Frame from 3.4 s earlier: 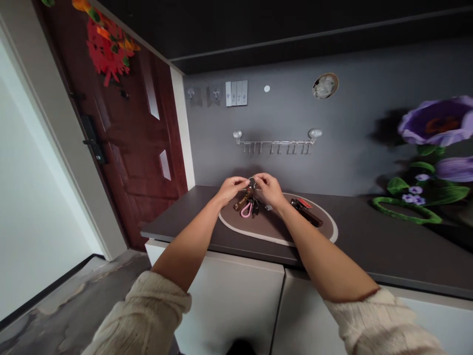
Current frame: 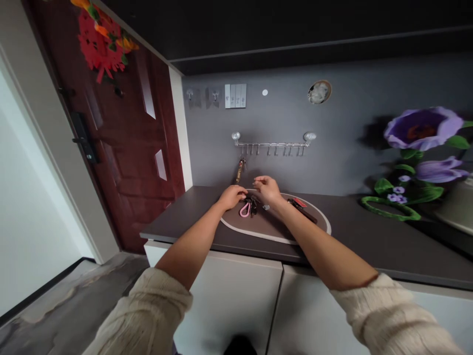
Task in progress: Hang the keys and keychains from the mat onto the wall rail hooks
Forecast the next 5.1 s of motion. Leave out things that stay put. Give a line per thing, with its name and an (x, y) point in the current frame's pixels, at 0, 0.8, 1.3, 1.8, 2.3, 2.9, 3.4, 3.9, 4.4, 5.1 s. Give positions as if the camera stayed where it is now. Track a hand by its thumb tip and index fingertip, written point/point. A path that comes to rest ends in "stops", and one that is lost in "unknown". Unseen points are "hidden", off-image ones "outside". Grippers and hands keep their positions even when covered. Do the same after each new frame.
keys with pink loop: (245, 209) (246, 209) (244, 204) (244, 197) (247, 193) (248, 187) (249, 187) (247, 186) (250, 192) (257, 195)
left hand: (245, 196)/(249, 194) (248, 201)/(250, 200) (245, 194)/(247, 194) (246, 186)/(247, 186) (245, 182)/(245, 182) (243, 182)/(244, 184) (240, 177)/(239, 178) (237, 176)/(236, 176) (247, 179)/(245, 179) (242, 176)/(241, 183)

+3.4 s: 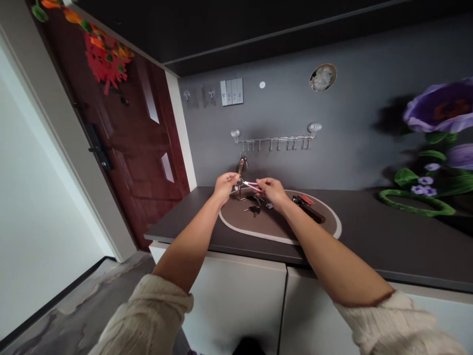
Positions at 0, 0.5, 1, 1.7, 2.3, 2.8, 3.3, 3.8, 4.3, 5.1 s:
keys with pink loop: (250, 185) (248, 184) (251, 190) (258, 193) (256, 167) stops
left hand: (240, 176)/(240, 176) (237, 174)/(237, 175) (247, 177)/(246, 177) (242, 174)/(242, 181) (240, 179)/(240, 185) (239, 179)/(239, 185) (238, 179)/(239, 185) (239, 180)/(240, 185) (246, 191)/(247, 190) (246, 196)/(249, 197)
right hand: (256, 179)/(257, 184) (255, 181)/(254, 183) (251, 182)/(248, 180) (256, 180)/(256, 182) (256, 153)/(254, 155) (254, 152)/(252, 151) (253, 155)/(252, 154) (255, 156)/(253, 156) (258, 164)/(257, 161) (258, 191)/(254, 190)

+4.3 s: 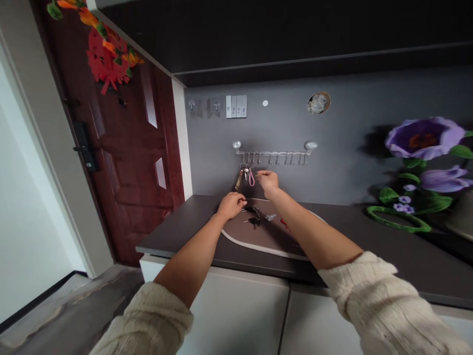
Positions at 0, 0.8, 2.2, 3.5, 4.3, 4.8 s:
small black key: hidden (251, 210) (249, 195) (256, 190) (254, 167) (254, 168)
right hand: (258, 176)/(256, 172) (256, 203)/(253, 202) (252, 197)/(250, 197) (260, 187)/(258, 190) (259, 162)/(255, 163) (258, 165)/(255, 165)

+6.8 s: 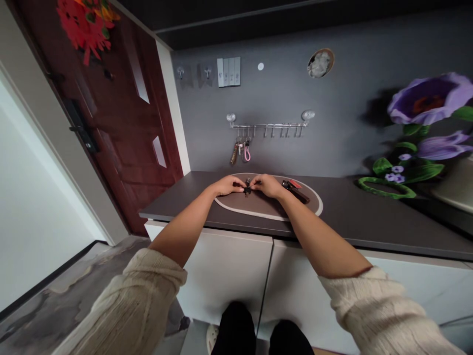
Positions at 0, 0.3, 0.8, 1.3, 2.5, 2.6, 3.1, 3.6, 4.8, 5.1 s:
black-headed key bunch: (247, 189) (247, 188) (247, 183) (246, 179) (256, 149) (256, 145) stops
left hand: (244, 190)/(247, 188) (245, 189)/(248, 185) (248, 180)/(248, 181) (246, 172)/(245, 174) (247, 174)/(248, 177) (246, 175)/(247, 177) (245, 175)/(246, 177) (244, 174)/(245, 176) (241, 176)/(243, 177) (241, 178)/(243, 179)
right hand: (253, 187)/(250, 188) (251, 183)/(249, 184) (251, 179)/(248, 178) (249, 175)/(250, 177) (259, 145)/(259, 146) (258, 140)/(259, 141) (259, 136)/(257, 136) (259, 140)/(257, 140) (256, 170)/(254, 171) (250, 178)/(251, 179)

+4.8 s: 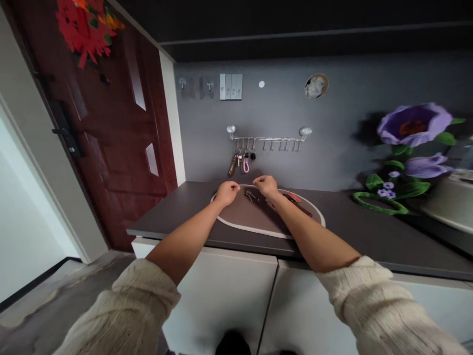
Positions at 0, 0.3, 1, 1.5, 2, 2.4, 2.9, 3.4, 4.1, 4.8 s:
silver key bunch: (251, 196) (249, 194) (248, 194) (249, 188) (257, 182) (266, 171) (267, 154) (266, 155) (265, 160) (265, 160)
left hand: (239, 188)/(241, 189) (239, 190)/(241, 191) (240, 191)/(242, 190) (241, 191)/(242, 190) (241, 190)/(243, 188) (249, 185)/(252, 185) (255, 187)/(256, 189) (254, 187)/(255, 188) (252, 188)/(254, 188) (253, 195)/(255, 191)
right hand: (254, 182)/(253, 184) (248, 190)/(249, 191) (249, 190)/(249, 191) (253, 182)/(250, 183) (261, 178)/(256, 179) (270, 168)/(265, 170) (273, 151)/(267, 151) (272, 151)/(266, 152) (271, 157)/(268, 155) (262, 199)/(258, 199)

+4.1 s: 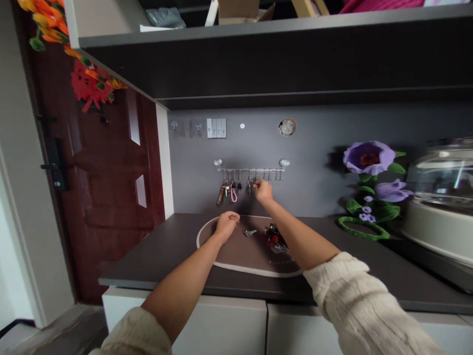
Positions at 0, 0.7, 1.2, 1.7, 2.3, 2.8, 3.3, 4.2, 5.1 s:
silver key on ring: (250, 233) (245, 230) (245, 231) (245, 230) (244, 224) (247, 216) (256, 192) (256, 187) (258, 189)
left hand: (239, 218)/(241, 218) (240, 226)/(242, 222) (240, 228)/(242, 222) (244, 225)/(244, 226) (245, 219)/(243, 220) (246, 218)/(244, 219) (246, 219)/(243, 222) (247, 219)/(244, 222) (246, 225)/(245, 226)
right hand: (255, 186)/(253, 184) (249, 230)/(245, 230) (248, 230)/(245, 232) (248, 222)/(247, 224) (246, 218)/(246, 221) (249, 214)/(251, 216) (258, 189)/(259, 190) (259, 183)/(259, 183) (265, 189)/(264, 188)

